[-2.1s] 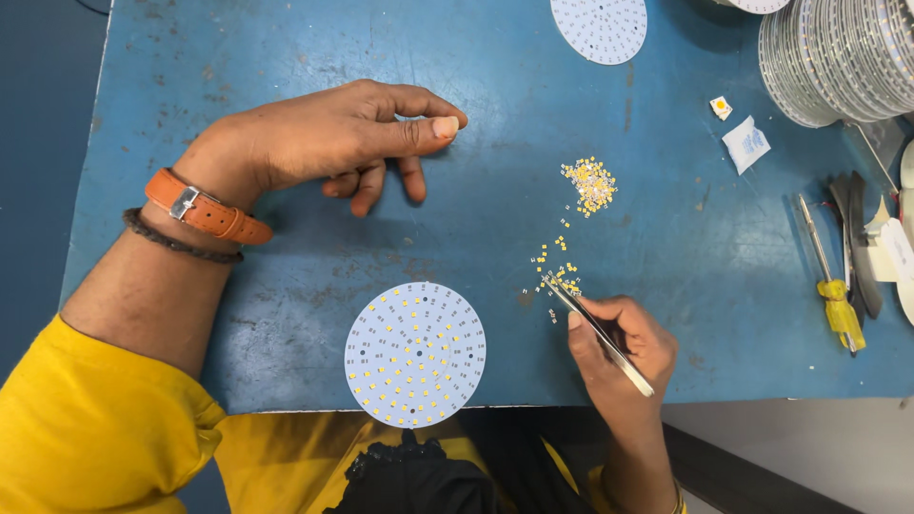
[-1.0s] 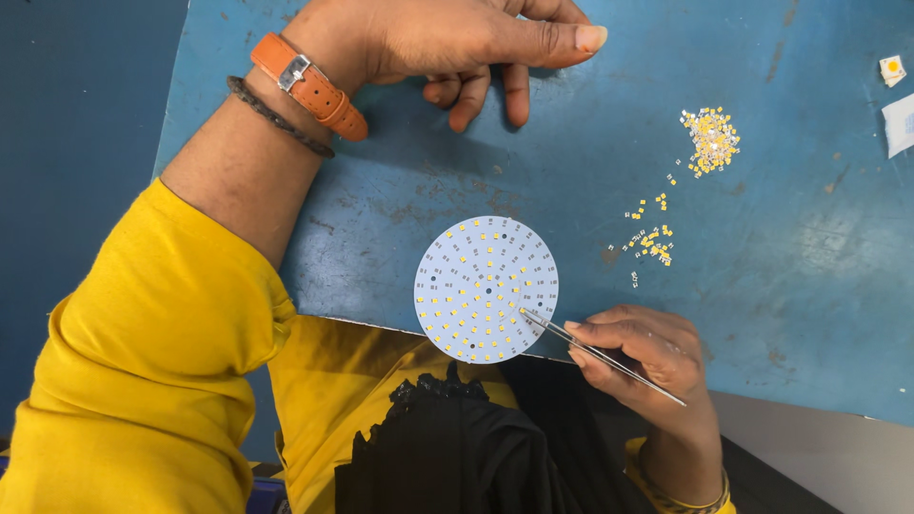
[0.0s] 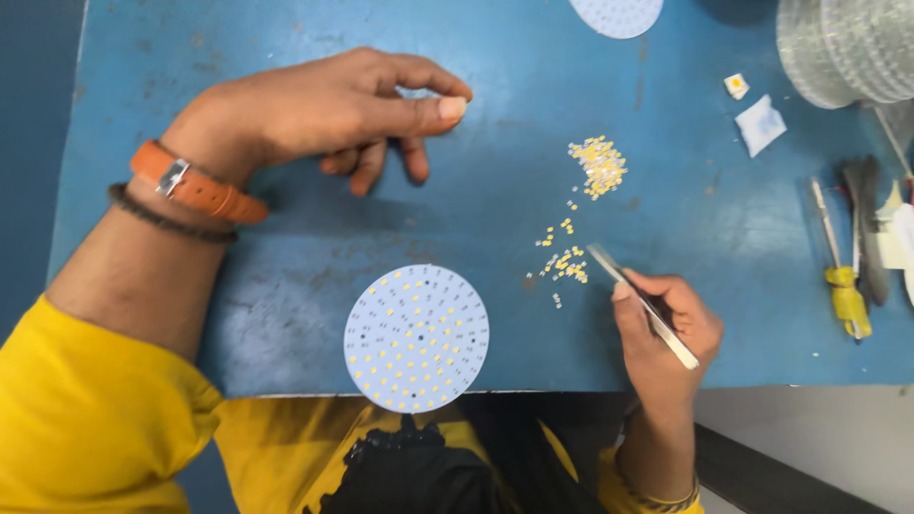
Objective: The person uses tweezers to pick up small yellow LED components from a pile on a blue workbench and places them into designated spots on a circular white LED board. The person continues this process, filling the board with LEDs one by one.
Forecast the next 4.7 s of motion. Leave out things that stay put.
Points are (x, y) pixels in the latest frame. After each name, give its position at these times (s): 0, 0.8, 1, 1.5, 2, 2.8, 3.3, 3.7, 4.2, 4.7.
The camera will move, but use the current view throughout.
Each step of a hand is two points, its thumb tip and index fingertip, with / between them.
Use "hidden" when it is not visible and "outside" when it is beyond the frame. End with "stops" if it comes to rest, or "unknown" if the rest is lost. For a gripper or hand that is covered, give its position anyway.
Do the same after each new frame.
metal tweezers: (643, 307) (591, 362) (592, 361) (592, 360) (593, 359) (488, 373) (605, 333) (592, 328) (594, 326) (524, 360)
small yellow LED chip: hidden (520, 310) (520, 310) (520, 310) (521, 311) (425, 311) hidden hidden hidden hidden
small yellow LED chip: hidden hidden hidden hidden hidden hidden hidden (539, 262) (541, 261) (440, 332)
left hand: (453, 109)/(462, 98) (452, 110)/(465, 96) (453, 110)/(464, 95) (451, 113)/(465, 96) (456, 116)/(457, 98) (485, 111)/(481, 108) (458, 119)/(461, 101) (448, 119)/(461, 97) (449, 117)/(461, 98) (477, 111)/(479, 102)
right hand: (617, 283)/(626, 275) (559, 349)/(569, 328) (561, 351)/(570, 327) (562, 348)/(572, 329) (567, 347)/(576, 330) (459, 354)/(474, 346) (578, 310)/(588, 300) (568, 308)/(579, 297) (570, 308)/(580, 297) (501, 365)/(499, 337)

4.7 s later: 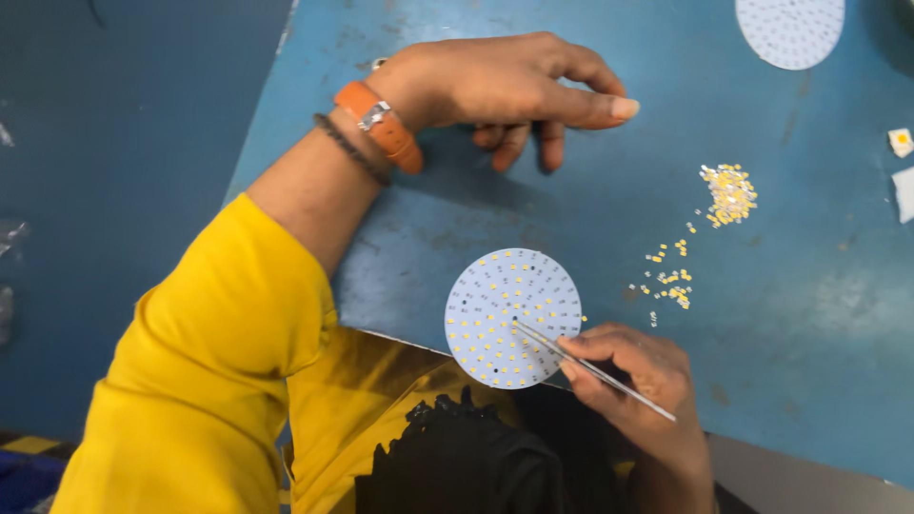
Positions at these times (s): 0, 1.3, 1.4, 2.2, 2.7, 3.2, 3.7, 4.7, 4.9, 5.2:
metal tweezers: (596, 371) (647, 397) (645, 393) (621, 412) (703, 371) (674, 368) (677, 367) (554, 343) (553, 343) (628, 343)
small yellow LED chip: (584, 318) (584, 318) (584, 318) (550, 354) hidden hidden hidden hidden hidden hidden
small yellow LED chip: hidden hidden hidden hidden hidden (623, 292) (624, 292) (507, 270) (508, 270) hidden
left hand: (624, 114)/(613, 108) (603, 115)/(598, 101) (602, 115)/(598, 100) (612, 110)/(604, 98) (594, 116)/(596, 100) (592, 115)/(598, 98) (594, 120)/(593, 98) (633, 117)/(616, 118) (634, 120)/(618, 118) (609, 119)/(602, 102)
right hand: (571, 370)/(574, 342) (616, 375)/(628, 358) (613, 376)/(627, 357) (587, 399)/(598, 380) (675, 345)/(686, 334) (646, 347)/(662, 330) (655, 348)/(665, 332) (525, 323)/(544, 312) (524, 322)/(544, 312) (604, 316)/(623, 309)

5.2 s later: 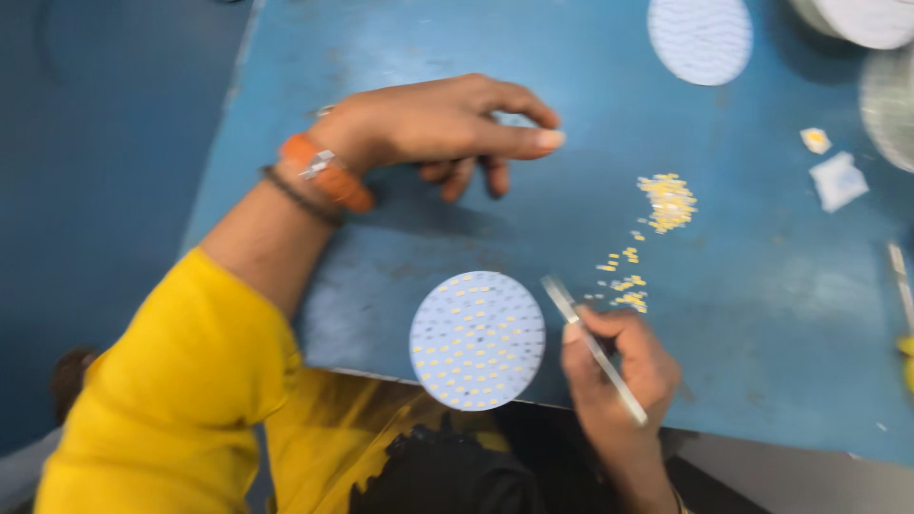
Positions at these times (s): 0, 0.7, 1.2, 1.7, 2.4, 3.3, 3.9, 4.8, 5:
metal tweezers: (596, 350) (641, 340) (605, 357) (622, 348) (638, 342) (527, 386) (515, 379) (620, 345) (576, 370)
small yellow LED chip: hidden (597, 272) (550, 290) (574, 277) (574, 277) (574, 277) (574, 277) (567, 282) (517, 303)
right hand: (571, 326)/(588, 317) (617, 320)/(630, 309) (580, 339)/(592, 327) (596, 327)/(611, 315) (613, 321)/(623, 305) (500, 358)/(517, 354) (491, 353)/(507, 347) (595, 328)/(606, 312) (550, 346)/(561, 334)

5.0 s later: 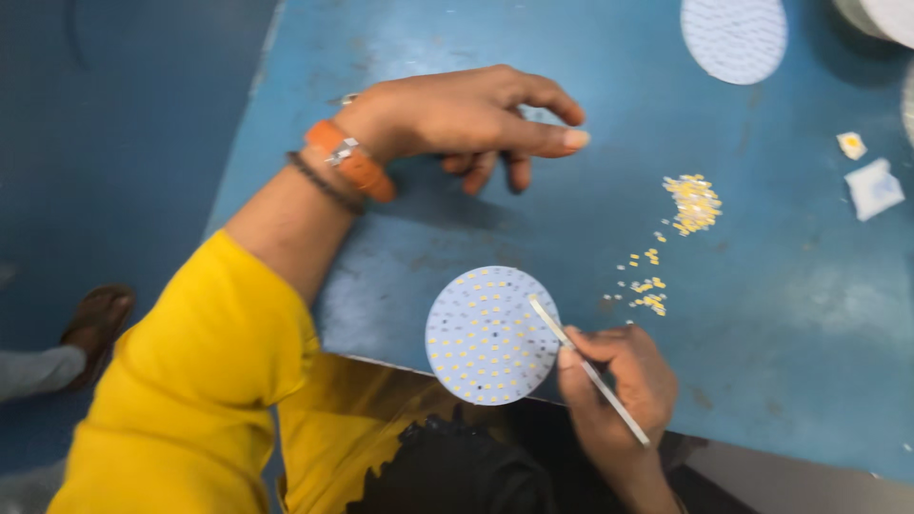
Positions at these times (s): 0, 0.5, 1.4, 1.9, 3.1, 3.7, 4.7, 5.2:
metal tweezers: (590, 371) (524, 362) (657, 332) (657, 331) (545, 360) (527, 346) (660, 336) (660, 338)
small yellow LED chip: (533, 300) (471, 295) hidden hidden hidden hidden hidden hidden
small yellow LED chip: hidden hidden (622, 259) (622, 259) (483, 294) (464, 290) hidden hidden
left hand: (576, 144)/(573, 123) (587, 147)/(578, 121) (551, 150)/(559, 127) (553, 153)/(561, 126) (588, 148)/(579, 121) (586, 151)/(581, 119) (557, 156)/(559, 125) (554, 154)/(562, 123)
right hand: (564, 346)/(576, 334) (500, 342)/(515, 332) (639, 308)/(648, 301) (635, 307)/(649, 297) (518, 344)/(530, 330) (497, 338)/(508, 315) (636, 310)/(655, 300) (636, 311)/(654, 301)

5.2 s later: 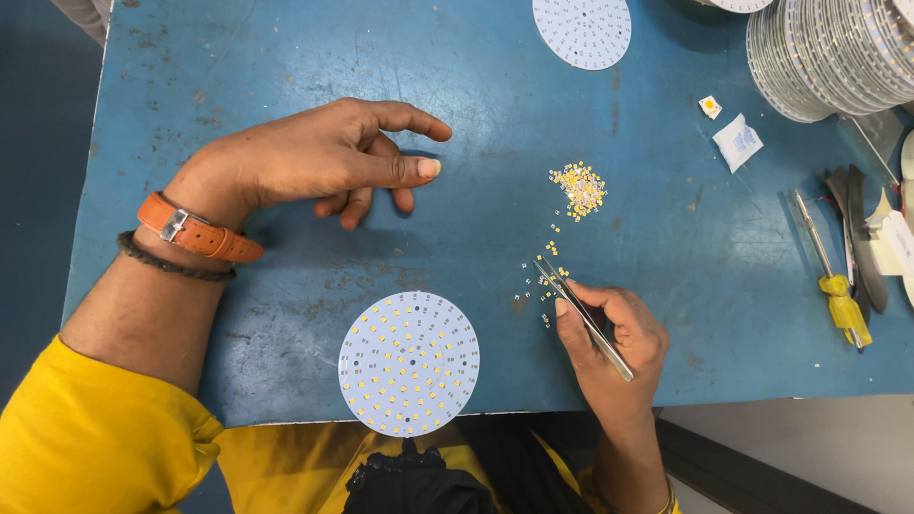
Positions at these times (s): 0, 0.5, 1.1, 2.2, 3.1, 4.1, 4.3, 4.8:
metal tweezers: (584, 320) (498, 366) (470, 365) (603, 308) (605, 309) (485, 364) (486, 363) (627, 288)
small yellow LED chip: (538, 258) (420, 325) (393, 329) hidden hidden hidden hidden hidden
small yellow LED chip: hidden hidden hidden hidden (554, 252) (402, 336) (403, 337) hidden
left hand: (434, 171)/(446, 135) (453, 164)/(457, 129) (467, 163)/(464, 126) (442, 173)/(450, 135) (441, 173)/(446, 137) (465, 160)/(464, 127) (467, 159)/(465, 126) (458, 163)/(461, 126)
right hand: (558, 299)/(573, 285) (468, 364)/(473, 339) (435, 366)/(442, 337) (581, 293)/(588, 276) (580, 294)/(587, 277) (455, 370)/(454, 337) (453, 371)/(452, 341) (596, 265)/(605, 255)

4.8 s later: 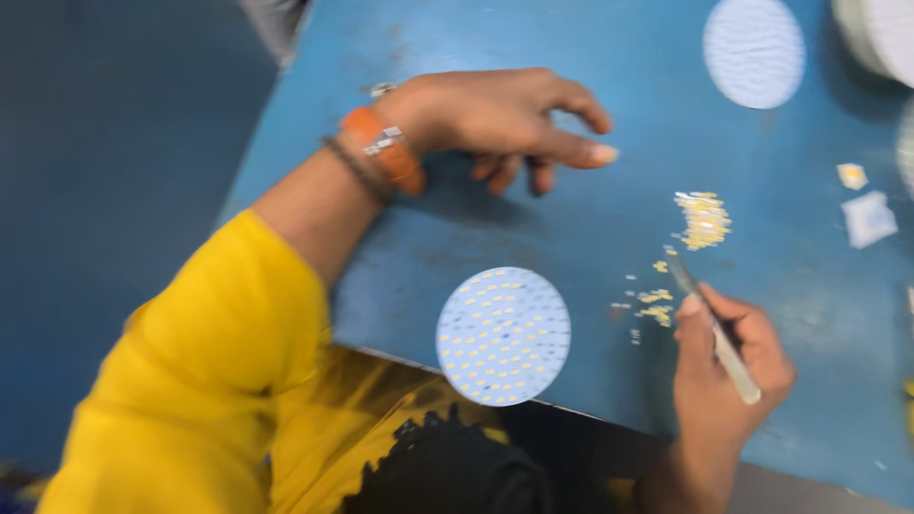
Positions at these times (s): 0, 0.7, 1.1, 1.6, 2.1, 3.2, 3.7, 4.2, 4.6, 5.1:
metal tweezers: (714, 330) (654, 347) (651, 326) (651, 326) (553, 371) (693, 372) (677, 377) (671, 375) (598, 379) (542, 351)
small yellow LED chip: hidden (617, 256) (617, 256) (613, 256) (481, 316) hidden hidden hidden hidden hidden
small yellow LED chip: hidden hidden hidden hidden hidden hidden (628, 307) (623, 307) (531, 319) (469, 297)
left hand: (604, 160)/(597, 127) (581, 163)/(583, 131) (584, 165)/(584, 131) (586, 165)/(587, 130) (605, 161)/(597, 130) (594, 163)/(591, 132) (577, 163)/(583, 131) (578, 162)/(582, 129) (596, 161)/(592, 130) (620, 161)/(604, 127)
right hand: (688, 299)/(697, 291) (634, 317)/(646, 307) (629, 300)/(647, 291) (630, 304)/(643, 290) (521, 366)/(532, 341) (669, 343)/(678, 334) (653, 351)/(665, 339) (646, 349)/(662, 336) (568, 365)/(580, 343) (507, 347)/(519, 318)

